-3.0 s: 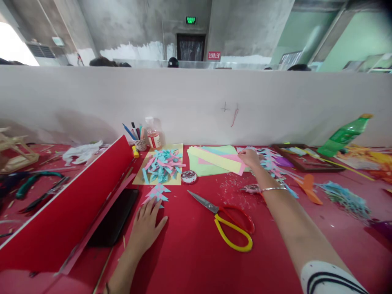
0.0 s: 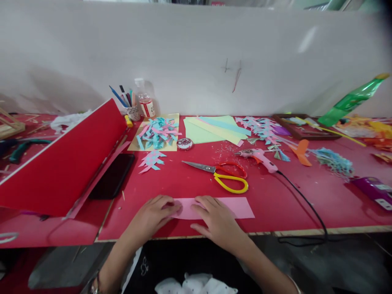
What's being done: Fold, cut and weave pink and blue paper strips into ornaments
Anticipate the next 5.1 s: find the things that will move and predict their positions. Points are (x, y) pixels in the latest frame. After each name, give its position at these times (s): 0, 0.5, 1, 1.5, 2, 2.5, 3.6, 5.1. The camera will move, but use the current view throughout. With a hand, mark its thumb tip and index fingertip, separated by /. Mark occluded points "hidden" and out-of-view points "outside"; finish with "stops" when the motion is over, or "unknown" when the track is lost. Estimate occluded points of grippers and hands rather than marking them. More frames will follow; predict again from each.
pink paper strip: (202, 208) (201, 208) (197, 204) (195, 204) stops
left hand: (173, 214)/(181, 208) (159, 215)/(165, 214) (161, 204)/(157, 207) (159, 203)/(155, 207) (192, 231)/(193, 206) (175, 235)/(176, 206) (165, 205)/(165, 202) (184, 235)/(185, 206)
right hand: (193, 223)/(190, 209) (187, 219)/(186, 215) (193, 202)/(196, 204) (192, 200)/(197, 203) (191, 200)/(197, 203) (192, 200)/(197, 203) (187, 203)/(193, 205) (222, 199)/(226, 202)

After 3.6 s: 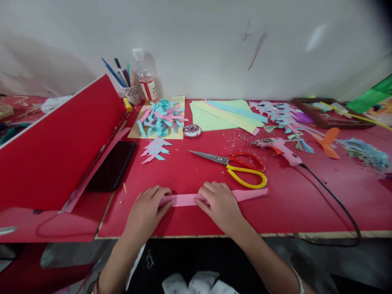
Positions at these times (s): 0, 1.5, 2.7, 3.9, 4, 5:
pink paper strip: (205, 198) (203, 198) (206, 197) (210, 199) (210, 200) (185, 188)
left hand: (171, 199)/(171, 195) (193, 232)/(194, 202) (169, 247)/(167, 206) (201, 211)/(204, 191) (205, 206)/(208, 193) (180, 183)/(174, 188)
right hand: (196, 197)/(202, 200) (236, 194)/(240, 197) (190, 254)/(187, 208) (225, 208)/(220, 199) (225, 206)/(219, 196) (255, 186)/(259, 194)

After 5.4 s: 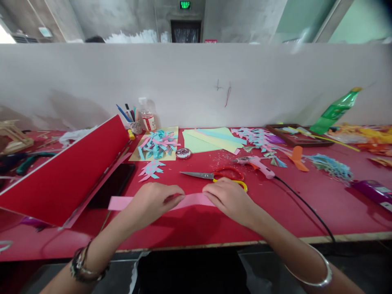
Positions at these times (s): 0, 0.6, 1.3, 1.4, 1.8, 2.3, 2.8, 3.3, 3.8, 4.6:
pink paper strip: (173, 201) (175, 206) (198, 199) (193, 197) (192, 208) (193, 206) (184, 206) (189, 205) (196, 208) (196, 213)
left hand: (182, 197)/(179, 201) (173, 200)/(169, 208) (130, 192)/(129, 198) (147, 192)/(153, 190) (195, 204)/(188, 213) (191, 203)/(185, 212) (181, 204)/(178, 211) (161, 201)/(159, 208) (163, 208)/(166, 190) (184, 220)/(190, 206)
right hand: (205, 193)/(205, 197) (205, 196)/(207, 204) (227, 195)/(225, 201) (220, 199)/(220, 204) (213, 199)/(211, 200) (214, 200)/(214, 205) (205, 201)/(206, 206) (217, 200)/(222, 211) (219, 205)/(220, 212) (202, 222)/(202, 216)

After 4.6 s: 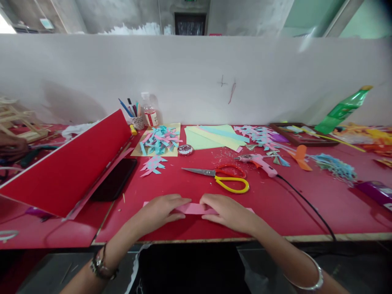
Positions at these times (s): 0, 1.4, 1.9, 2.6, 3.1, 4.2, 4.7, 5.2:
pink paper strip: (197, 209) (197, 210) (196, 209) (197, 209) (194, 196) (196, 210) stops
left hand: (185, 215)/(191, 202) (174, 212)/(174, 208) (175, 214)/(174, 211) (178, 205)/(185, 200) (179, 213)/(190, 200) (174, 221)/(185, 214) (178, 221)/(181, 220) (171, 217)/(163, 224)
right hand: (203, 217)/(203, 212) (204, 220)/(204, 209) (203, 210)/(202, 212) (199, 209)/(192, 207) (198, 215)/(193, 200) (232, 214)/(221, 208) (201, 221)/(201, 223) (201, 215)/(206, 220)

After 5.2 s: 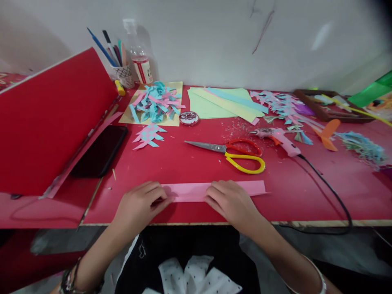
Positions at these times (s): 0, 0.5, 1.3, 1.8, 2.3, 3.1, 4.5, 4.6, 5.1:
left hand: (170, 198)/(161, 203) (166, 197)/(153, 204) (156, 203)/(161, 197) (161, 202)/(156, 205) (158, 199)/(150, 205) (145, 196)/(135, 203) (174, 227)/(176, 203) (164, 225)/(168, 202) (140, 222)/(148, 201)
right hand: (206, 195)/(211, 200) (207, 193)/(213, 199) (189, 200)/(187, 202) (182, 200)/(187, 204) (183, 198)/(190, 202) (184, 197)/(191, 202) (184, 197)/(189, 199) (184, 197)/(189, 199) (192, 197)/(198, 201)

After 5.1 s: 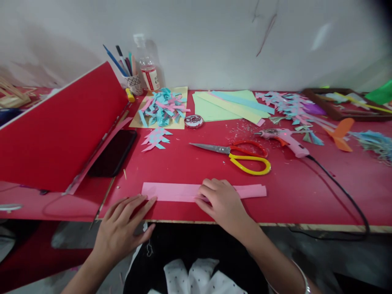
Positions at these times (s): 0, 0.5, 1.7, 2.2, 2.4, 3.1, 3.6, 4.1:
left hand: (148, 219)/(155, 200) (196, 230)/(199, 201) (212, 204)/(214, 196) (215, 198)/(209, 200) (216, 198)/(210, 199) (217, 199)/(208, 205) (214, 199)/(205, 205) (212, 198)/(203, 204)
right hand: (196, 197)/(202, 200) (213, 197)/(218, 201) (250, 202)/(247, 203) (249, 200)/(255, 204) (250, 200)/(252, 202) (250, 201)/(252, 205) (249, 199)/(256, 204) (250, 196)/(259, 203)

